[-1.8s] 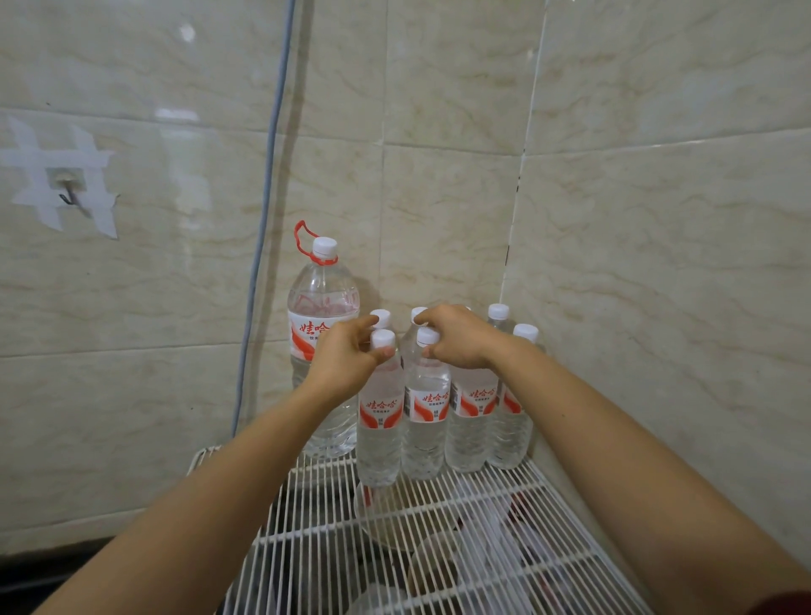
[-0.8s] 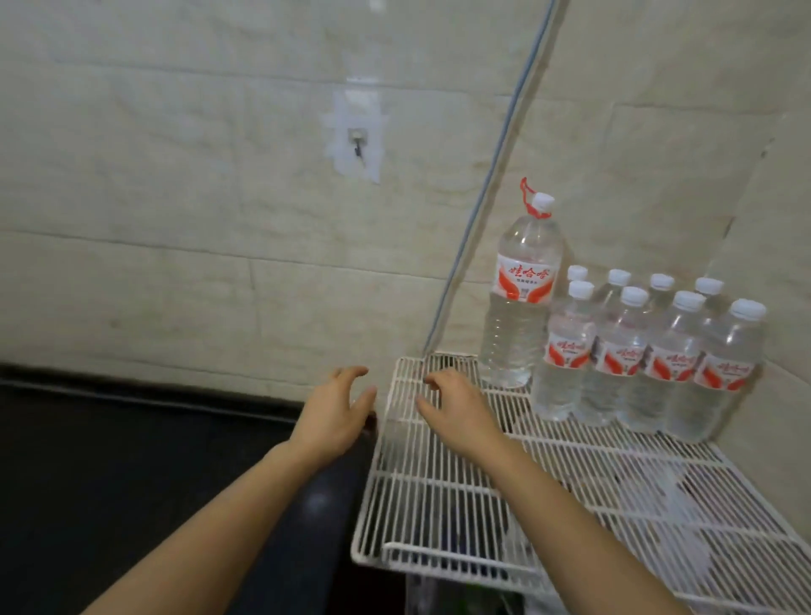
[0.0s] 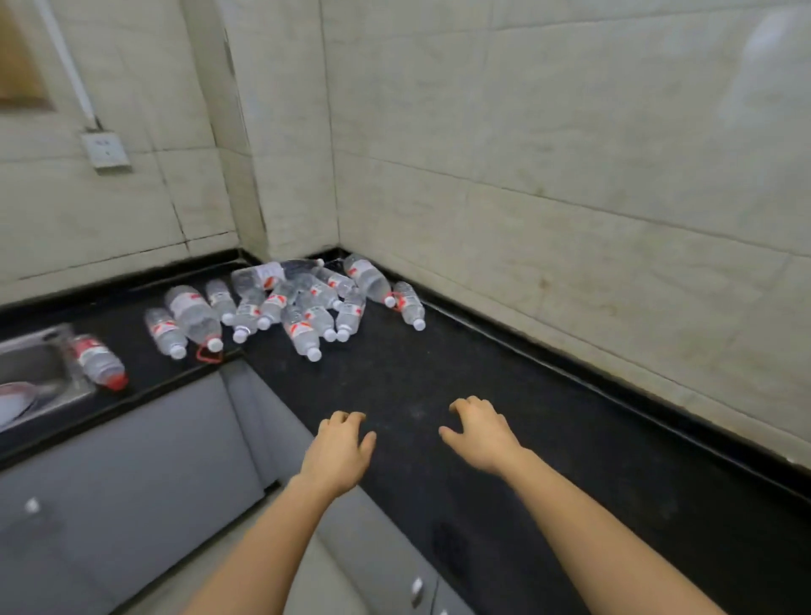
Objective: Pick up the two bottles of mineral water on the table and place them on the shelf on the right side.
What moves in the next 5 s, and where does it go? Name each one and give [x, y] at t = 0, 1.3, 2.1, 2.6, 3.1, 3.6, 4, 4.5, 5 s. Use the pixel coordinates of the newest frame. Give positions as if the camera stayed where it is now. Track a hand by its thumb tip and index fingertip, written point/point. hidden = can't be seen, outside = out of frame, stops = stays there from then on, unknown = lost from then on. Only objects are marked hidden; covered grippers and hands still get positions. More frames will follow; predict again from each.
small white-capped water bottle: [302, 334] [291, 311] [360, 386] [657, 423] outside outside outside outside outside
small white-capped water bottle: [350, 313] [339, 291] [438, 401] outside outside outside outside outside outside
left hand: [372, 428]/[361, 410] [305, 344]/[303, 358] [375, 355]/[369, 354] [713, 362]/[702, 326] outside outside outside outside outside
right hand: [440, 424]/[452, 403] [346, 325]/[346, 335] [457, 370]/[481, 379] outside outside outside outside outside outside

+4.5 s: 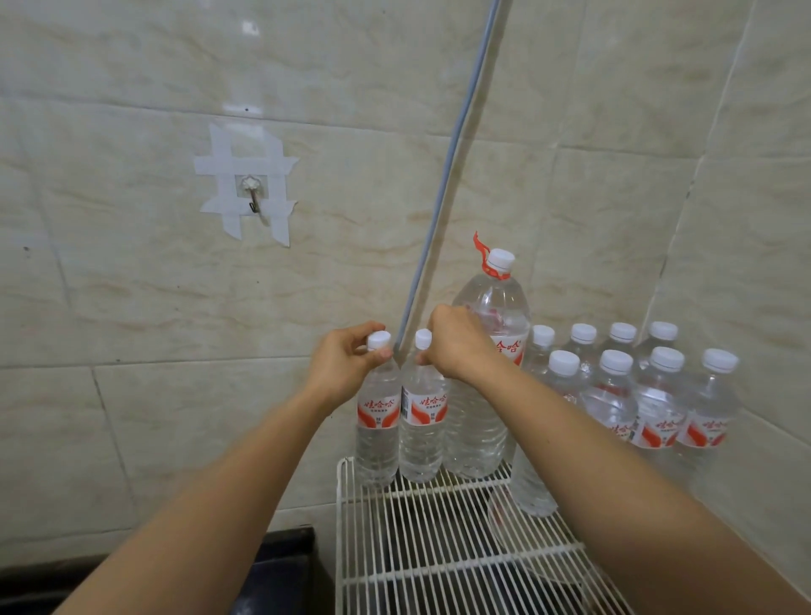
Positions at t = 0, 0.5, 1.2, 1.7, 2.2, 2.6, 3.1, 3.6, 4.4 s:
small white-capped water bottle: [378, 411] [377, 412] [372, 427] stops
small white-capped water bottle: [423, 408] [419, 411] [427, 365] stops
left hand: [391, 348]/[384, 324] [383, 347]/[373, 322] outside/[80, 586] unknown
right hand: [416, 356]/[431, 343] [419, 355]/[429, 349] [162, 591]/[193, 543] outside unknown

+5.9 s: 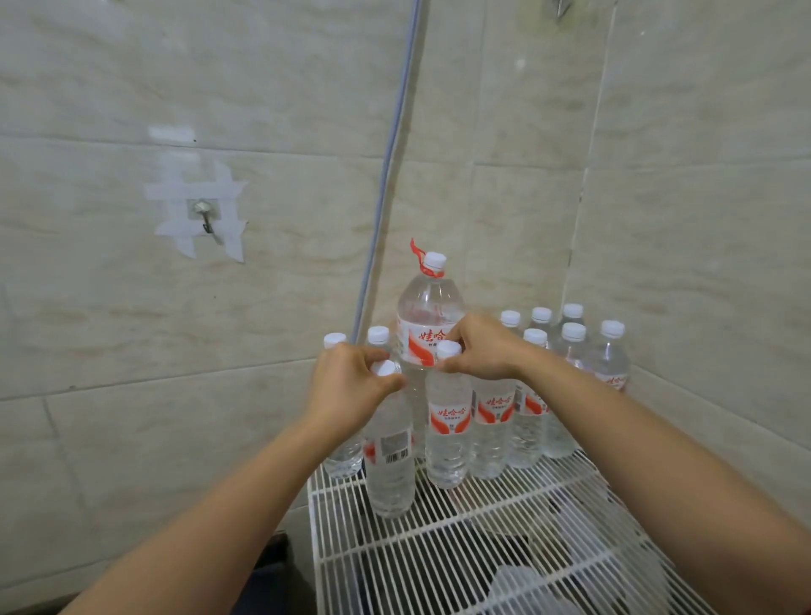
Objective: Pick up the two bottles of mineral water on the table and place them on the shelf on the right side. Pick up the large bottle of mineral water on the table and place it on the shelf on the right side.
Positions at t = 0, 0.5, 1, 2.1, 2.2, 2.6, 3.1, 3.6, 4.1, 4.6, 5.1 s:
small white-capped water bottle: [388, 441] [397, 438] [405, 438] [407, 422] stops
small white-capped water bottle: [447, 416] [451, 416] [452, 415] [449, 417] [438, 433] stops
left hand: [405, 377]/[390, 382] [400, 378]/[414, 354] [418, 367]/[420, 342] [402, 371]/[395, 331] [373, 390]/[369, 348] outside unknown
right hand: [443, 365]/[469, 353] [444, 364]/[469, 353] [446, 366]/[466, 359] [439, 352]/[446, 340] [416, 371]/[422, 355] outside/[149, 590] unknown

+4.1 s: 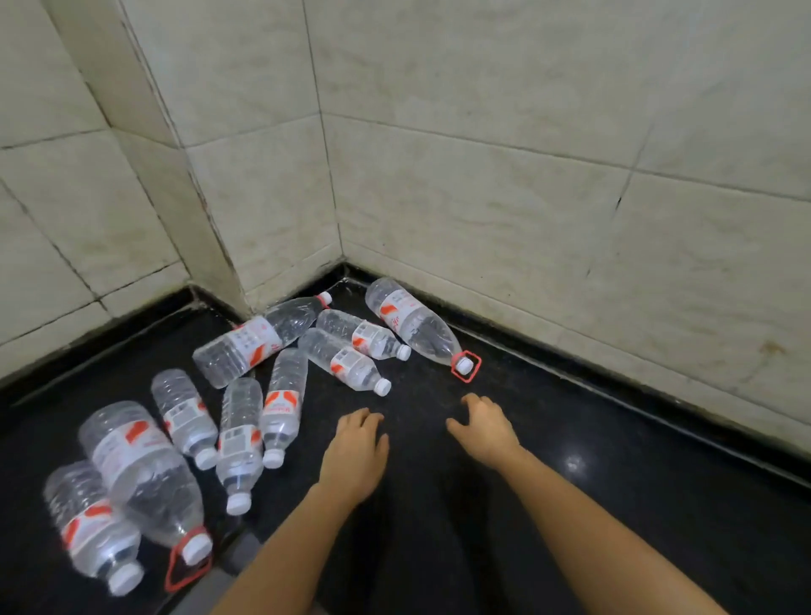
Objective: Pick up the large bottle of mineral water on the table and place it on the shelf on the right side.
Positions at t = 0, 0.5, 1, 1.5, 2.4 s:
large water bottle with red handle: [417, 325] [414, 320] [416, 322] [492, 347] hidden
left hand: [387, 428]/[380, 405] [434, 340]/[444, 311] [437, 342]/[455, 316] [515, 374]/[527, 325] unknown
right hand: [447, 420]/[463, 403] [463, 356]/[461, 372] [471, 353]/[458, 365] [553, 354]/[559, 368] unknown

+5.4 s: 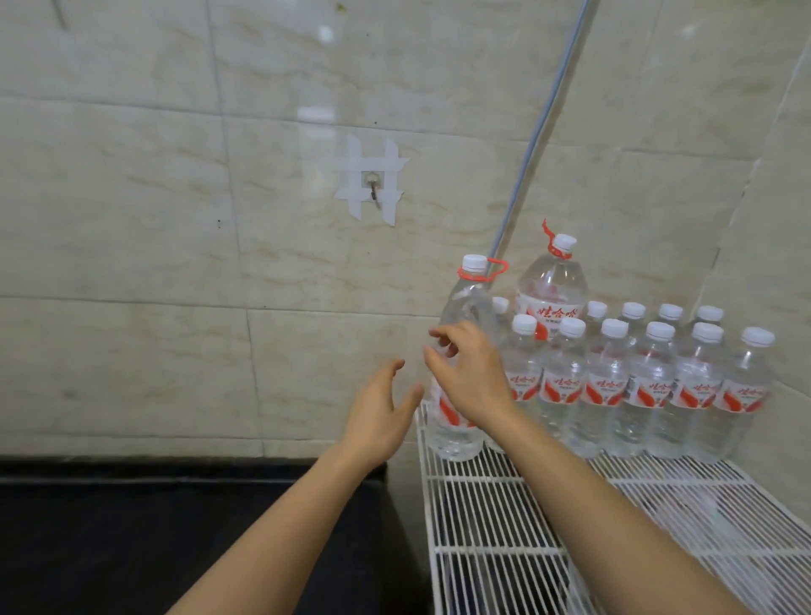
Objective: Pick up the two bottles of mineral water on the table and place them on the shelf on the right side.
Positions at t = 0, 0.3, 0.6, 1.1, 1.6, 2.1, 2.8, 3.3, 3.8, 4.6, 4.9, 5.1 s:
small white-capped water bottle: hidden hidden outside outside outside outside outside outside outside outside outside [776, 502]
left hand: [421, 380]/[400, 352] [231, 511]/[216, 478] outside outside outside outside outside outside outside outside/[705, 547] outside outside/[796, 372]
right hand: [426, 344]/[428, 329] [270, 475]/[285, 450] outside/[22, 596] outside outside outside outside outside outside outside outside outside

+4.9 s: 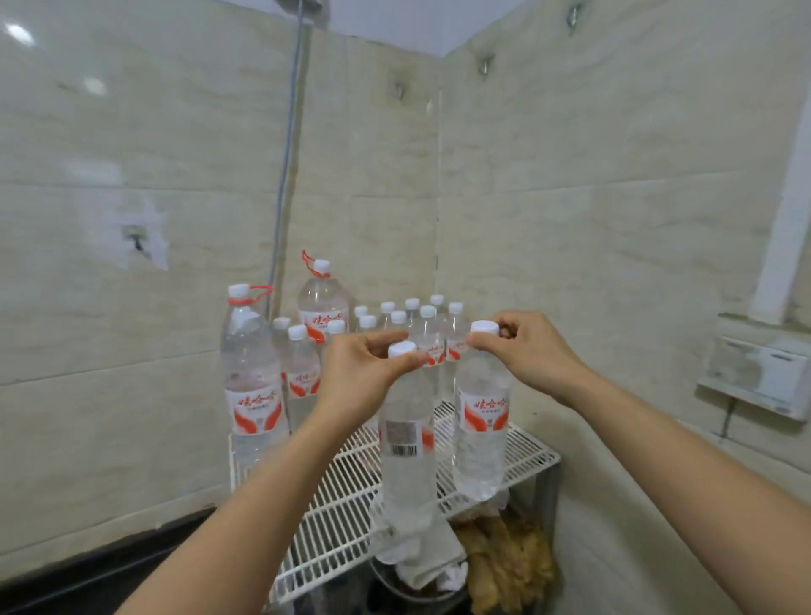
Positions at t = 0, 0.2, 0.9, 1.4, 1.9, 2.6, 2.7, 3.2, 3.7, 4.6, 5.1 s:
small white-capped water bottle: [407, 440] [432, 394] [457, 364] [450, 367] [451, 367] [452, 364] [452, 364] hidden hidden hidden hidden
small white-capped water bottle: [482, 412] [488, 382] [485, 356] [478, 358] [480, 357] [481, 358] [481, 358] hidden hidden hidden hidden
left hand: [429, 354]/[406, 332] [451, 334]/[433, 317] [465, 324]/[463, 309] [455, 324]/[449, 305] [456, 328]/[447, 309] [394, 425]/[376, 403] [352, 454]/[333, 434] outside unknown
right hand: [465, 336]/[489, 350] [476, 326]/[491, 337] [474, 317]/[485, 325] [466, 318]/[480, 325] [469, 321]/[470, 324] [419, 410]/[416, 388] [380, 437]/[377, 410] outside unknown

